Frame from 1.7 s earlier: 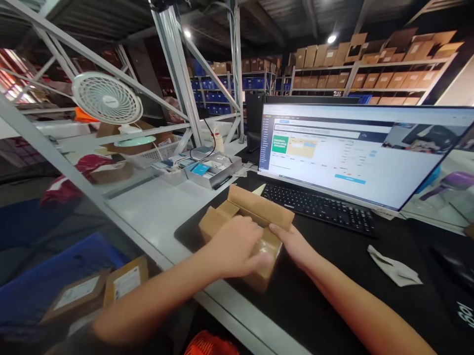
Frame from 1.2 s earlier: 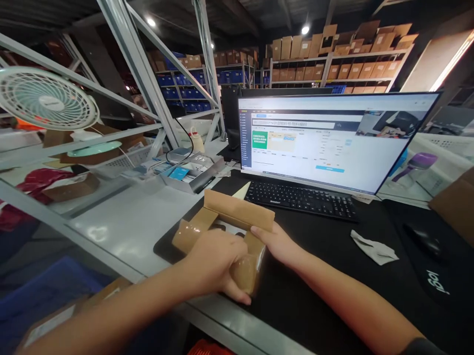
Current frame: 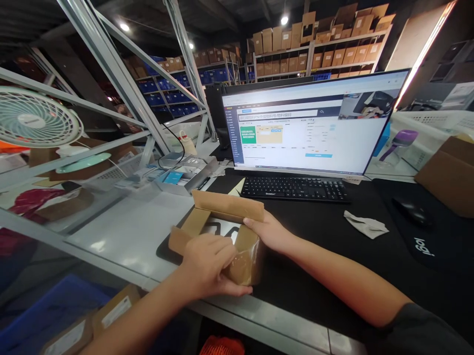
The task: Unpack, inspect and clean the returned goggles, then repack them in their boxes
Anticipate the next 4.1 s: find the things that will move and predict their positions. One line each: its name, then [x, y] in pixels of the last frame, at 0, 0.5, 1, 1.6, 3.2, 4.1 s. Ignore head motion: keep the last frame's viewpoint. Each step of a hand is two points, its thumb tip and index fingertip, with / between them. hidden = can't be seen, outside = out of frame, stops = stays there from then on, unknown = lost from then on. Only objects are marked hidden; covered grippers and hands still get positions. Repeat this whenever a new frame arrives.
brown cardboard shipping box: [222, 237] [226, 234] [227, 237] [224, 238] [227, 239] [221, 249]
silver box sleeve with goggles print: [222, 230] [225, 227] [226, 230] [222, 231] [221, 233] [218, 244]
slim black utility knife: hidden hidden [281, 245] [273, 248] [376, 193] hidden
left hand: [256, 285]/[226, 267] [253, 276]/[228, 263] [252, 282]/[227, 263] [254, 286]/[226, 266] [196, 253]/[213, 247] [210, 261]/[195, 214]
right hand: [241, 219]/[240, 206] [243, 218]/[244, 205] [296, 238]/[291, 236] [292, 238]/[280, 235] [375, 199]/[379, 197] [233, 219]/[246, 240]

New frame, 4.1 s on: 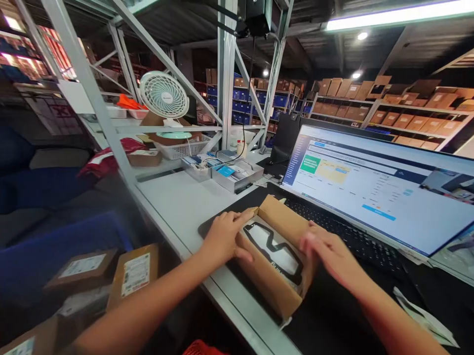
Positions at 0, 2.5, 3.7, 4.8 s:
brown cardboard shipping box: [274, 256] [320, 264] hidden [219, 191]
silver box sleeve with goggles print: [273, 250] hidden [298, 275] [301, 276]
left hand: [253, 262]/[252, 213] [312, 266]/[347, 224] unknown
right hand: [305, 235]/[305, 261] [330, 303]/[320, 270] [320, 311]/[333, 260] [322, 304]/[333, 262]

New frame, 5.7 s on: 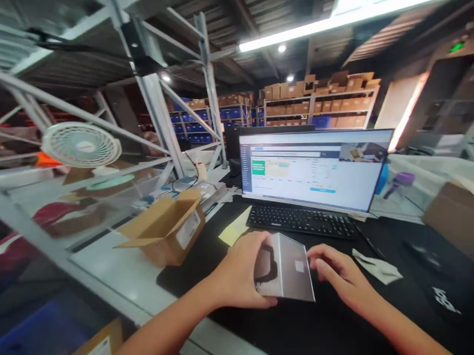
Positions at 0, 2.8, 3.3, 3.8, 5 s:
silver box sleeve with goggles print: [283, 268] [272, 261] [260, 262] [237, 236] [221, 231]
silver inner box tray: hidden hidden hidden [330, 288] [310, 289]
left hand: [273, 306]/[271, 241] [249, 304]/[252, 260] [219, 281]/[233, 236] [218, 244]/[210, 214] [215, 232]/[209, 204]

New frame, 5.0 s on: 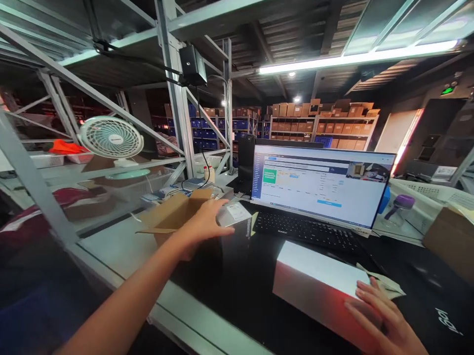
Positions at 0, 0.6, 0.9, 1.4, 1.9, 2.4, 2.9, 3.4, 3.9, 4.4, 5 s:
silver box sleeve with goggles print: [236, 229] [227, 232] stops
silver inner box tray: [320, 289] [308, 300] [313, 288] [299, 287] [298, 312] [296, 300] [291, 297] [282, 295] [304, 250] [303, 233] [303, 233]
black zippered goggles case: hidden hidden hidden hidden hidden hidden hidden [306, 263] [371, 235] [300, 253] [304, 263]
small white card: hidden [336, 253] [336, 253] [336, 253] [336, 253] [337, 251] [315, 285] [299, 295] hidden hidden hidden
left hand: [233, 228]/[228, 202] [228, 226]/[223, 212] [236, 227]/[216, 209] [259, 275]/[238, 235] [255, 307]/[265, 314] [258, 305]/[263, 313] [261, 311]/[264, 319] [248, 308]/[250, 317] [283, 261]/[281, 261] [310, 283]/[294, 239] [300, 288]/[286, 244]
right hand: [359, 325]/[344, 307] outside [337, 332]/[331, 276] [320, 331]/[296, 314] [345, 255]/[338, 246] [339, 256]/[341, 254] [320, 316]/[312, 294] [332, 282]/[318, 253] [380, 245]/[375, 227] [310, 288]/[307, 257] [334, 263]/[326, 251]

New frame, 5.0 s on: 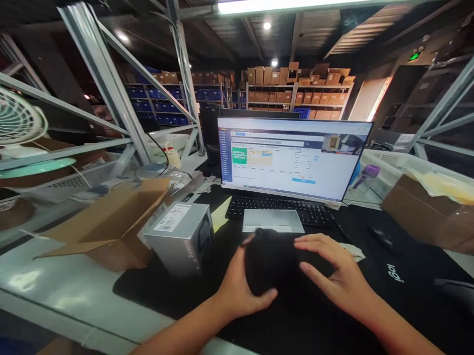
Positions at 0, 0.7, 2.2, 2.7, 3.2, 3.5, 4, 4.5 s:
silver inner box tray: [273, 222] [273, 222] [273, 222] [273, 222] [273, 222] [273, 222] [273, 222] [274, 232]
black zippered goggles case: [273, 261] [247, 250] [259, 255] [268, 267] [281, 284] [292, 285] stops
grey pouch with blue drawstring: hidden hidden [264, 250] [272, 254] [339, 215] [334, 220] [334, 224] [344, 224]
left hand: [269, 287]/[255, 239] [246, 242]/[238, 228] unknown
right hand: [305, 259]/[297, 247] [280, 301]/[292, 325] [279, 276]/[280, 235] [299, 269]/[294, 255] [334, 223]/[343, 200] [335, 231]/[338, 205] [340, 233]/[336, 210] [355, 234]/[345, 210]

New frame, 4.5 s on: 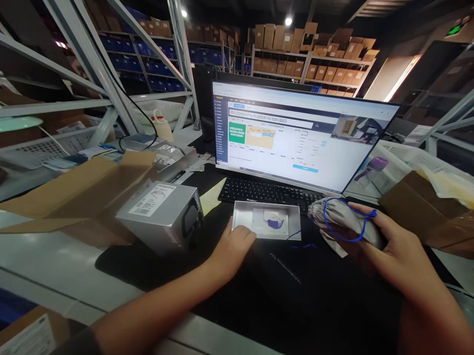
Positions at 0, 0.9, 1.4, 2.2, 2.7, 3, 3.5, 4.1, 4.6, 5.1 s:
silver inner box tray: [267, 221] [267, 233] [260, 223] [259, 212] stops
grey pouch with blue drawstring: [344, 223] [343, 222] [315, 230] [249, 249] [262, 274] [266, 261] [271, 275] [290, 249] [261, 263] [264, 254]
left hand: [246, 240]/[252, 244] [245, 249]/[246, 258] [236, 242]/[247, 236] [238, 265]/[231, 240] [241, 272]/[246, 281] [234, 258]/[246, 241] [248, 279]/[257, 282] [263, 276]/[242, 233] [249, 264]/[248, 243] [238, 252]/[257, 234]

